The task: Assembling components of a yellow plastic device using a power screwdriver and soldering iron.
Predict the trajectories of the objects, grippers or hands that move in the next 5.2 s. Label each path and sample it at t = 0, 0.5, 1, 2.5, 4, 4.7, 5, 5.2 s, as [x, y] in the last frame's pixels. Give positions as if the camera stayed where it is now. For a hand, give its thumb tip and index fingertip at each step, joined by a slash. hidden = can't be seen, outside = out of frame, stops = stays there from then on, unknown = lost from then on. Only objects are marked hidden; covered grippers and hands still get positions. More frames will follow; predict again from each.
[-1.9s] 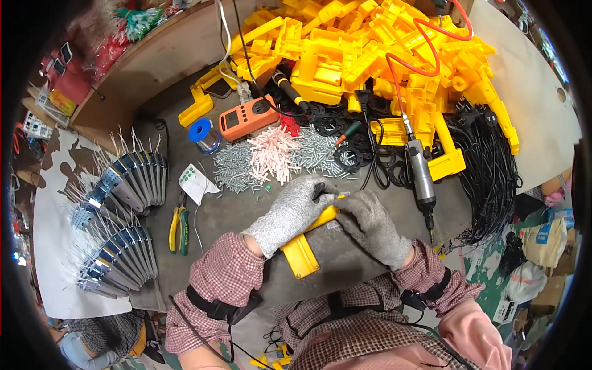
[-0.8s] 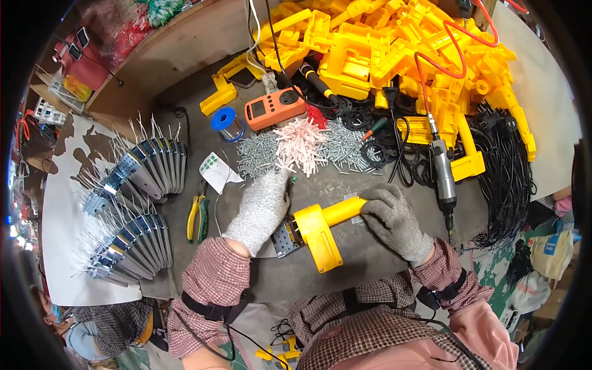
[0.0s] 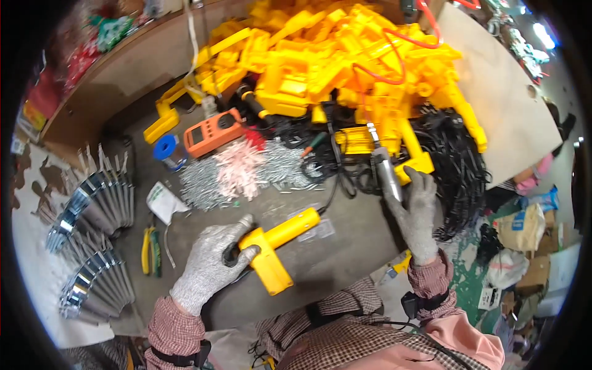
yellow device with metal plate and cord: [264, 254] [277, 268] [283, 274] [294, 259] [284, 267] [255, 247] [245, 266] [244, 273]
silver power screwdriver: [388, 178] [396, 168] [355, 190] [308, 319] [380, 173] [396, 187] stops
yellow plastic housing half: hidden hidden hidden hidden hidden [327, 88] [327, 88] [321, 171]
left hand: [258, 251]/[254, 219] [311, 233]/[304, 205] [314, 232]/[305, 208] [310, 228]/[300, 217] [273, 269]/[262, 244] [201, 231]/[219, 234] [234, 257]/[242, 256] [250, 195]/[252, 187]
right hand: [387, 198]/[401, 171] [422, 166]/[380, 128] [360, 214]/[331, 174] [284, 283]/[271, 258] [373, 162]/[373, 154] [269, 152]/[248, 148] [283, 266]/[268, 239] [294, 233]/[284, 202]

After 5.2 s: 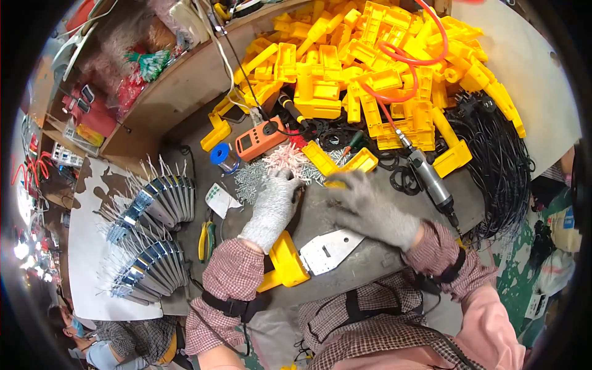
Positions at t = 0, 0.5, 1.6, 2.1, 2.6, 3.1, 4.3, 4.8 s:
yellow device with metal plate and cord: [287, 261] [287, 261] [295, 273] [298, 271] [305, 271] [306, 247] [310, 255] [307, 250]
silver power screwdriver: [431, 181] [431, 181] [431, 181] [431, 181] [431, 181] [431, 171] [368, 200] [364, 191]
yellow plastic housing half: [344, 166] [311, 64] hidden hidden hidden hidden hidden hidden
left hand: [297, 192]/[299, 184] [307, 190]/[306, 178] [317, 246]/[320, 241] [311, 277]/[311, 250] [319, 280]/[313, 249] [318, 252]/[302, 233] [324, 258]/[306, 235] [310, 242]/[304, 234]
right hand: [333, 225]/[324, 197] [308, 90]/[324, 67] [339, 266]/[334, 259] [333, 266]/[327, 261] [322, 280]/[312, 265] [432, 182]/[436, 145] [368, 187]/[361, 181] [368, 171]/[364, 157]

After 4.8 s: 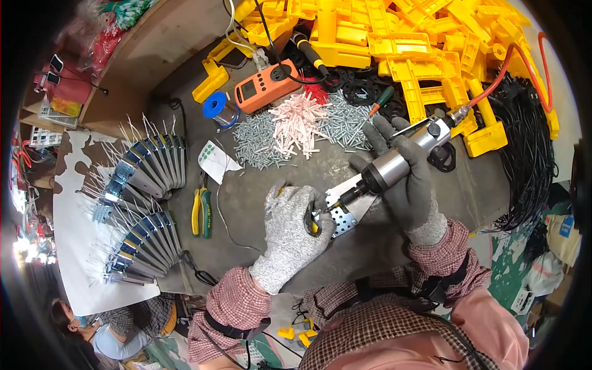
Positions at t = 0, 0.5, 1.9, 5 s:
yellow device with metal plate and cord: [319, 225] [318, 224] [316, 250] [301, 249]
silver power screwdriver: [398, 163] [384, 162] [393, 178] [471, 179]
left hand: [325, 217]/[318, 209] [321, 220]/[319, 209] [299, 265]/[275, 249] [261, 210]/[276, 202]
right hand: [407, 139]/[398, 120] [409, 159]/[387, 122] [405, 161]/[399, 140] [93, 240]/[95, 231]

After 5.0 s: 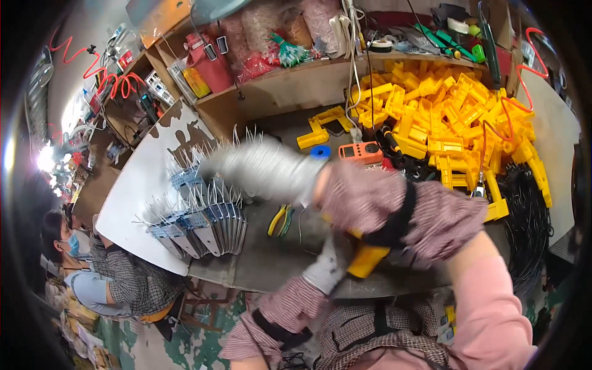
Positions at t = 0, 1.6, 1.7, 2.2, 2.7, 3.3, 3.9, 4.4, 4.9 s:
yellow device with metal plate and cord: [365, 259] [344, 247] [344, 247] [343, 245] [355, 245] [277, 367] hidden hidden hidden
white sheet of green stickers: hidden [322, 172] [320, 174] [303, 188] stops
perforated metal heating plate: hidden hidden hidden hidden hidden hidden hidden [402, 245] [407, 234]
left hand: [341, 229]/[353, 228] [319, 185]/[317, 179] [313, 188]/[310, 182] [342, 293]/[342, 267] [377, 230]/[368, 206] [297, 359]/[291, 354] [228, 209]/[230, 195] [388, 272]/[383, 236] [356, 269]/[345, 237]
right hand: [228, 170]/[225, 168] [332, 182]/[332, 171] [329, 182]/[331, 175] [353, 202]/[339, 196] [384, 150]/[370, 136] [361, 313]/[345, 301] [403, 279]/[395, 272] [423, 177]/[423, 174] [367, 252]/[365, 237]

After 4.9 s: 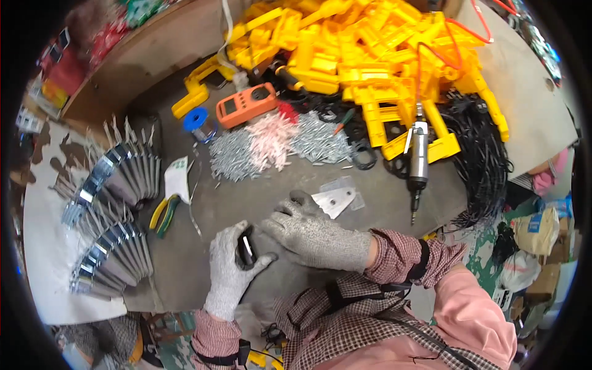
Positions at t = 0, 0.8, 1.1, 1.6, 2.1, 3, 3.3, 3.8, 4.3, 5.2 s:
perforated metal heating plate: [326, 205] [332, 219] [327, 211] [340, 223] [340, 223] [310, 231] [308, 229] [316, 231] [340, 216] [318, 226]
yellow plastic handle housing: hidden [403, 58] [378, 40] [290, 285] [286, 252] [288, 260] [289, 260] [291, 260] stops
left hand: [276, 258]/[247, 224] [321, 260]/[293, 210] [320, 257]/[284, 197] [289, 258]/[273, 224] [307, 281]/[294, 225] [295, 290]/[311, 238] [300, 293]/[312, 240] [303, 293]/[313, 238] [306, 288]/[313, 236] [306, 289]/[304, 227]
right hand: [280, 238]/[270, 221] [388, 74]/[384, 66] [386, 62]/[379, 57] [339, 273]/[319, 250] [358, 172]/[358, 167] [310, 231]/[311, 222] [310, 232]/[310, 224] [307, 230]/[302, 223] [304, 227]/[293, 195] [325, 234]/[320, 226]

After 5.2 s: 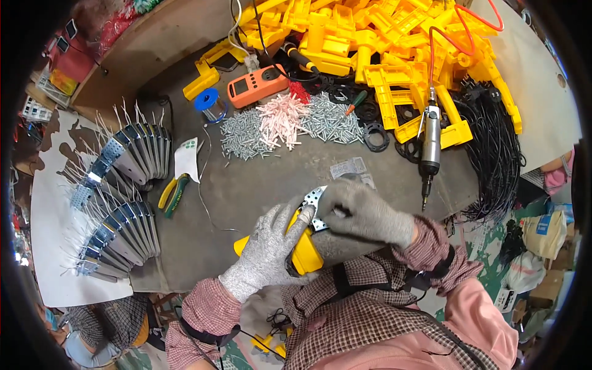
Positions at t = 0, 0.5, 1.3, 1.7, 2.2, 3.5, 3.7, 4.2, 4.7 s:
silver power screwdriver: [430, 141] [430, 141] [381, 156] [374, 160] [374, 159] [385, 172] [385, 173] [388, 170] [433, 131]
perforated metal heating plate: [320, 203] [346, 187] [335, 197] [332, 195] [329, 193] [336, 188] [333, 189] [337, 183] [272, 222]
yellow plastic handle housing: [300, 243] [310, 245] [305, 244] [306, 246] [307, 246] [309, 247] [308, 247] [315, 244] [345, 225]
left hand: [312, 274]/[310, 210] [324, 274]/[321, 215] [318, 272]/[324, 219] [322, 274]/[326, 220] [320, 275]/[327, 221] [325, 271]/[313, 210] [325, 271]/[312, 210] [330, 269]/[318, 208] [285, 219]/[284, 209]
right hand: [331, 217]/[326, 208] [326, 234]/[324, 228] [402, 127]/[384, 119] [386, 134]/[380, 128] [386, 134]/[381, 127] [396, 148]/[388, 139] [395, 148]/[389, 141] [401, 143]/[390, 135] [424, 121]/[433, 113]

